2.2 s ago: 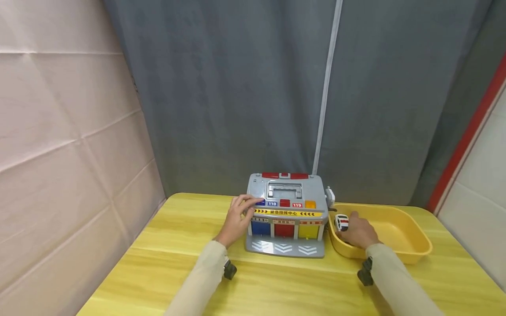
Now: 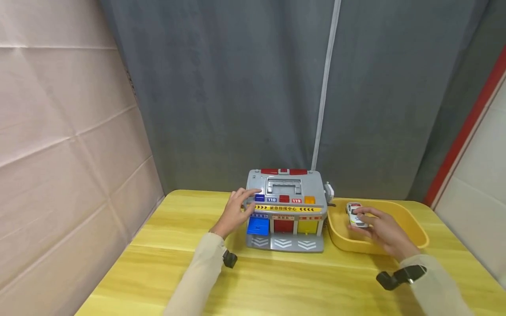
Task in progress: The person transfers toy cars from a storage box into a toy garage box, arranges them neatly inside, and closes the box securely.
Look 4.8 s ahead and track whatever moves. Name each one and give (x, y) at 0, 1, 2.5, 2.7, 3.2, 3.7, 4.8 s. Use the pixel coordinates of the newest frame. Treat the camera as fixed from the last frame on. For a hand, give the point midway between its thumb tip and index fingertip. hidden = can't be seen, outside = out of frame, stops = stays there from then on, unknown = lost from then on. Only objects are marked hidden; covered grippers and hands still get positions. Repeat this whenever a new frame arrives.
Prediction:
white toy police car: (357, 215) (339, 230) (306, 247) (298, 247) (287, 248) (277, 248) (257, 242)
right hand: (356, 217) (341, 237) (308, 256) (301, 257) (288, 257) (277, 257) (258, 239)

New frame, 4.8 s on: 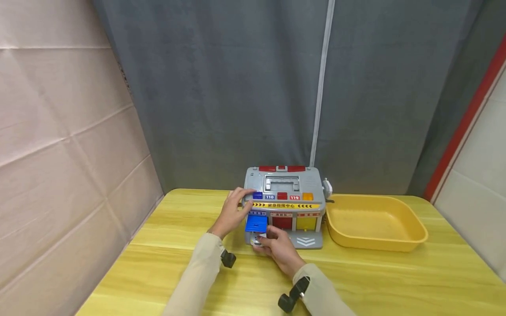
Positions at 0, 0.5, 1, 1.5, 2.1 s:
right hand: (257, 236) (257, 236) (259, 231) (262, 230) (276, 231)

